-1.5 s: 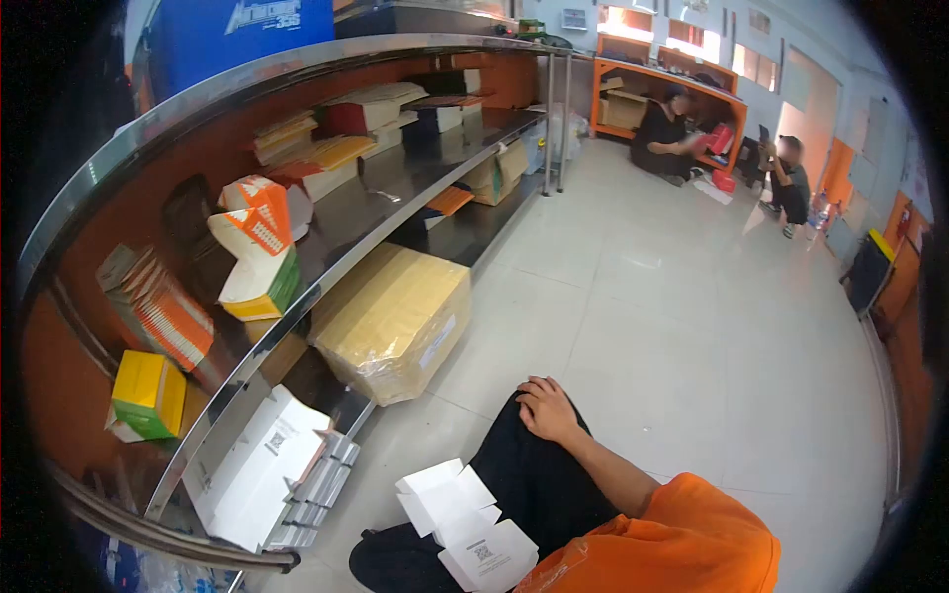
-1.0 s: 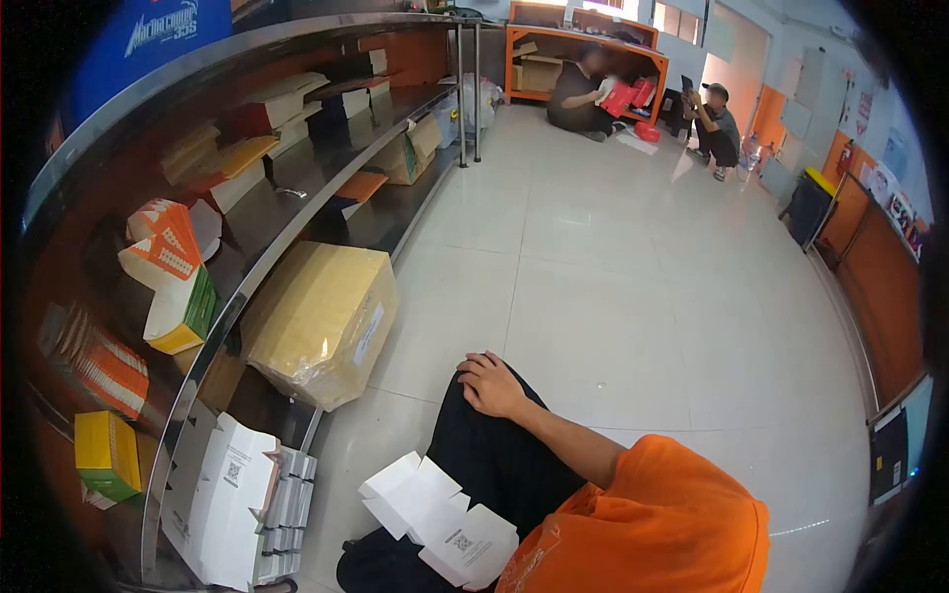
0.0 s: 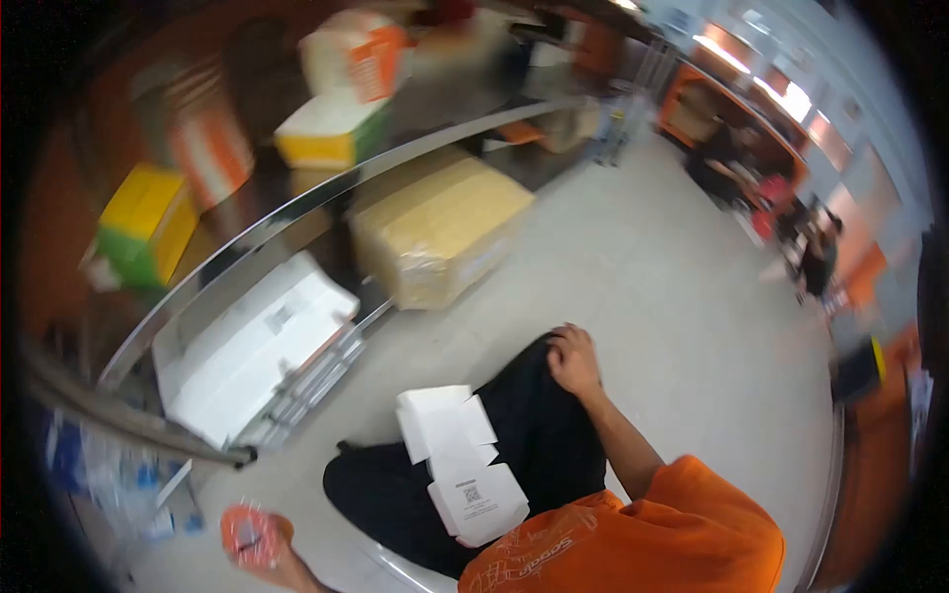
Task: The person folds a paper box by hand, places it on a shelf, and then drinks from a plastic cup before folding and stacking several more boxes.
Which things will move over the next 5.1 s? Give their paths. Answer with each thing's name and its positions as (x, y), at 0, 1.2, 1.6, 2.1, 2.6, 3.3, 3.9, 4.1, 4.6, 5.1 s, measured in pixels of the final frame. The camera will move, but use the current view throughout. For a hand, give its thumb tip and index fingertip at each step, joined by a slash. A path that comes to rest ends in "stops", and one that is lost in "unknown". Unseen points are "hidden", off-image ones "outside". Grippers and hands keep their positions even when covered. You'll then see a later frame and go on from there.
plastic cup of tea with orange lid and straw: (255, 535) outside outside outside outside outside hidden hidden hidden hidden
left hand: (263, 513)/(234, 512) outside outside outside outside outside unknown

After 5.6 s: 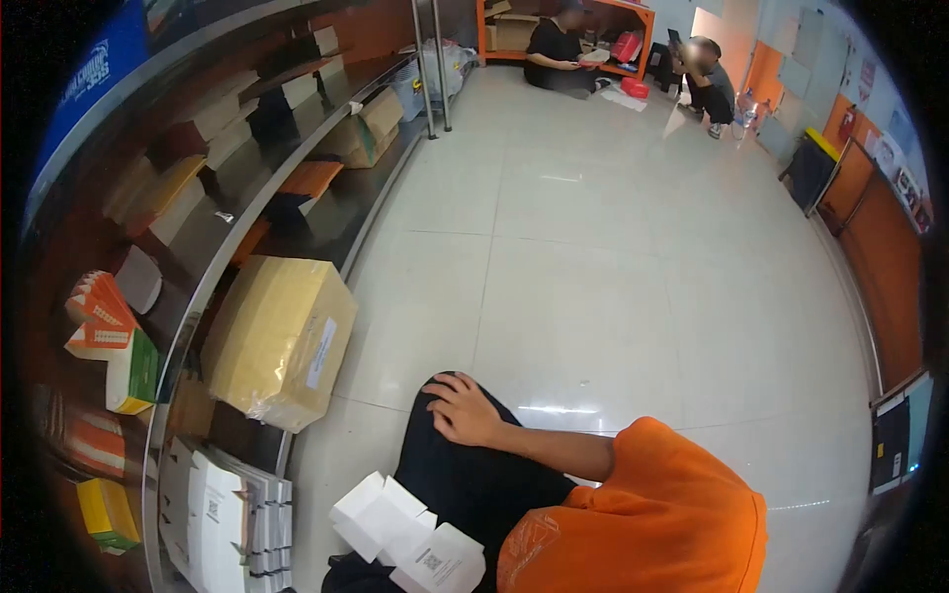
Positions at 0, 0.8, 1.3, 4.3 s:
paper box blank with orange, green and yellow print: (406, 538) (406, 538) (406, 538) (410, 518)
left hand: (377, 510)/(351, 494) (382, 529)/(354, 519) (379, 538)/(350, 531) outside
right hand: (438, 412)/(436, 407) (436, 418)/(436, 408) (437, 419)/(436, 411) (416, 490)/(408, 487)

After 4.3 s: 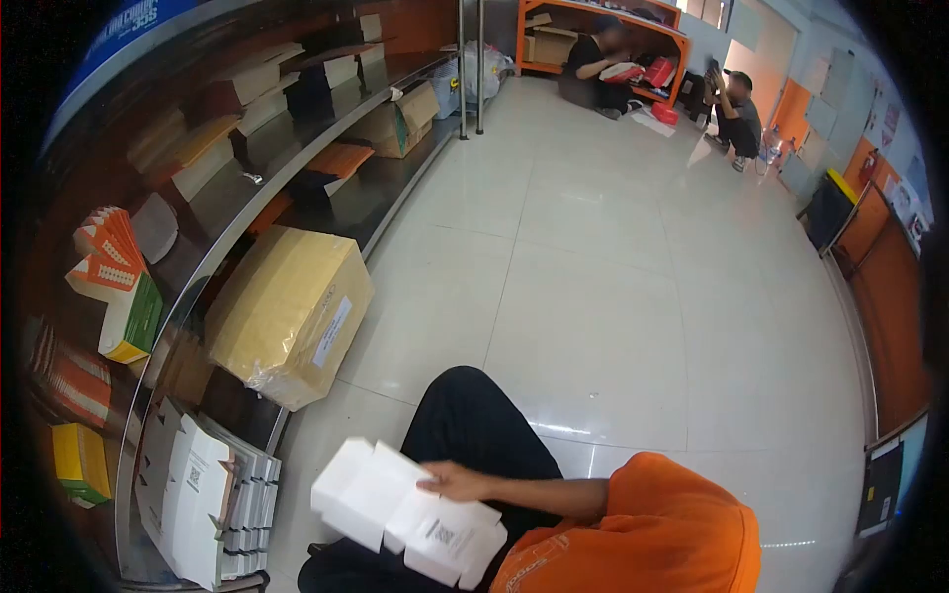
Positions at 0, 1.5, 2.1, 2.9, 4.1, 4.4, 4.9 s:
paper box blank with orange, green and yellow print: (405, 511) (467, 493) (479, 508) (449, 451) (247, 539) (260, 524) (263, 525)
flat white paper box blank with QR code: hidden hidden (443, 471) (486, 492) stops
left hand: outside (440, 505)/(407, 492) (404, 525)/(393, 506) (346, 438)/(345, 408) (289, 465)/(289, 446) (317, 447)/(312, 431) (331, 452)/(320, 443)
right hand: (417, 482)/(408, 478) (554, 386)/(539, 400) (568, 390)/(539, 402) (601, 372)/(592, 322) (338, 449)/(312, 442) (316, 449)/(312, 439) (329, 455)/(320, 445)

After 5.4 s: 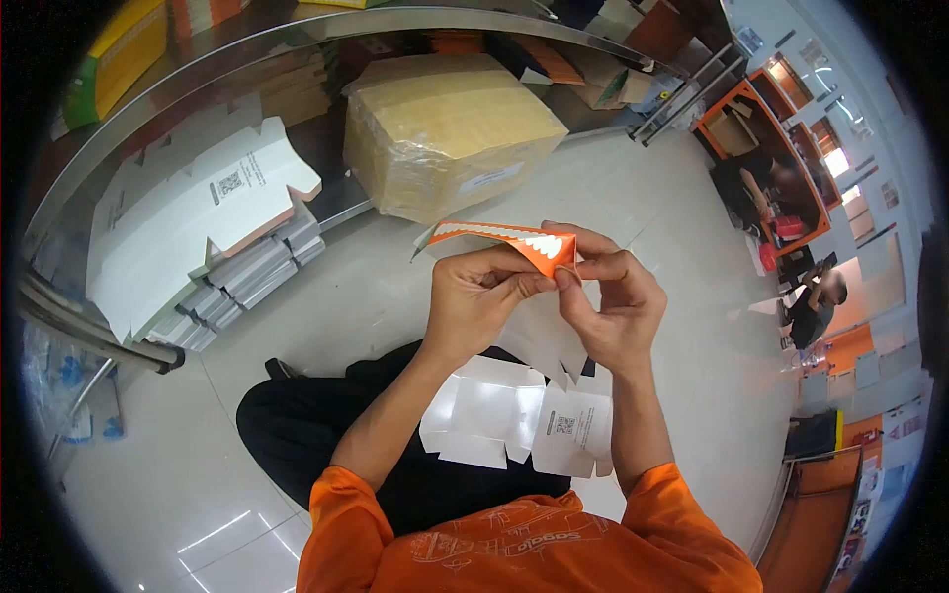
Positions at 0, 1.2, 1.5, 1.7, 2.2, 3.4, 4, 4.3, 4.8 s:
paper box blank with orange, green and yellow print: (522, 282) (574, 270) (476, 225) (511, 263) (543, 263) (524, 298) (523, 286) (520, 303) (515, 300)
left hand: (542, 274)/(545, 259) (481, 238)/(532, 207) (547, 266)/(544, 235) (565, 285)/(572, 275) (592, 318)/(591, 299) (592, 332)/(605, 327) stops
right hand: (557, 273)/(574, 269) (613, 282)/(665, 241) (574, 317)/(597, 276) (574, 315)/(585, 272) (599, 330)/(605, 300) (614, 335)/(614, 321) (621, 316)/(621, 320) (607, 326)/(607, 333) (604, 328)/(607, 331)

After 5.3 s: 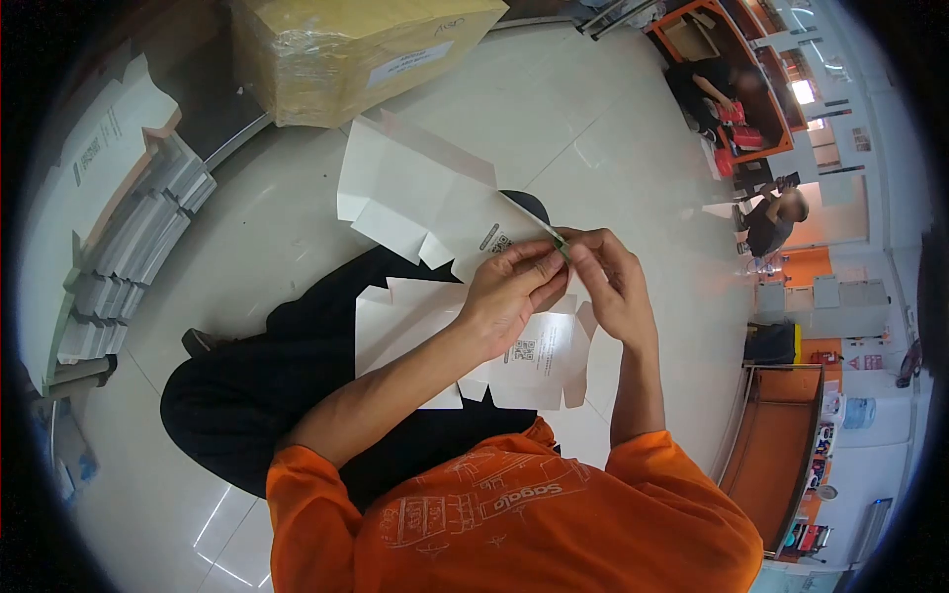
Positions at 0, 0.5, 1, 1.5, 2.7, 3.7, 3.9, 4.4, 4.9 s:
paper box blank with orange, green and yellow print: (448, 205) (452, 193) (451, 148) (483, 133) (486, 213) (486, 199) (486, 217) (497, 249) (513, 269)
left hand: (552, 252)/(561, 243) (549, 240)/(563, 249) (458, 141)/(459, 131) (543, 222)/(538, 152) (515, 171)/(521, 166) (537, 199)/(515, 142) (525, 193)/(518, 138) (519, 188)/(526, 174) (470, 136)/(478, 161)
right hand: (573, 244)/(572, 245) (560, 239)/(559, 229) (529, 282)/(540, 261) (539, 162)/(540, 144) (536, 177)/(532, 177) (517, 197)/(530, 175) (514, 212)/(529, 184) (544, 176)/(550, 165) (534, 207)/(527, 190)

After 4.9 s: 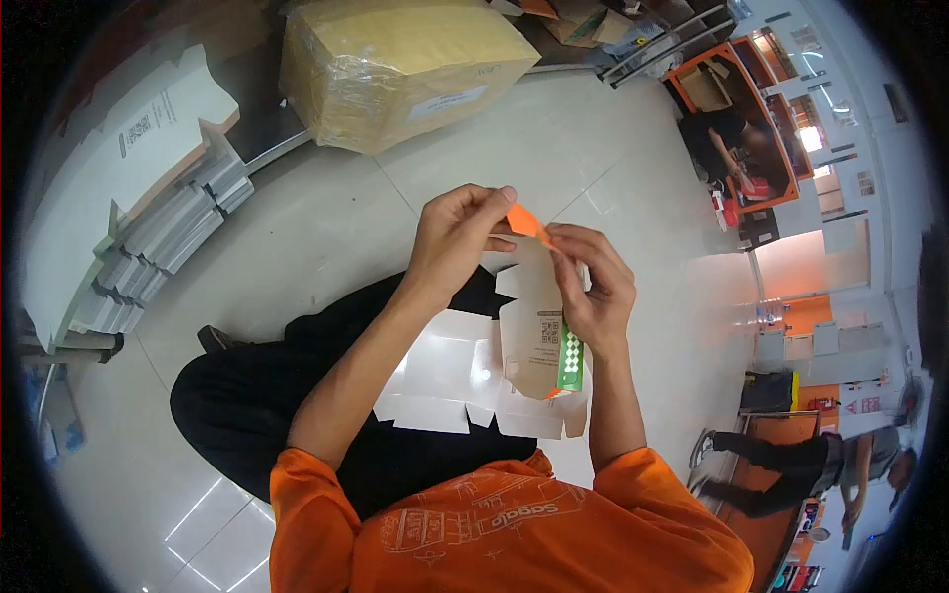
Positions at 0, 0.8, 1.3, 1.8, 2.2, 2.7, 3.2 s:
paper box blank with orange, green and yellow print: (537, 304) (525, 287) (524, 287) (522, 278) (513, 286) (497, 269) (507, 283)
left hand: (510, 183)/(513, 205) (545, 245)/(546, 235) (551, 245)/(550, 237) (549, 248)/(554, 236) (532, 233)/(547, 215) (568, 308)/(580, 281) (562, 258)/(565, 256)
right hand: (559, 251)/(554, 235) (563, 242)/(564, 233) (563, 248)/(568, 238) (559, 261)/(568, 247) (585, 255)/(592, 228) (540, 222)/(540, 195) (575, 235)/(573, 228)

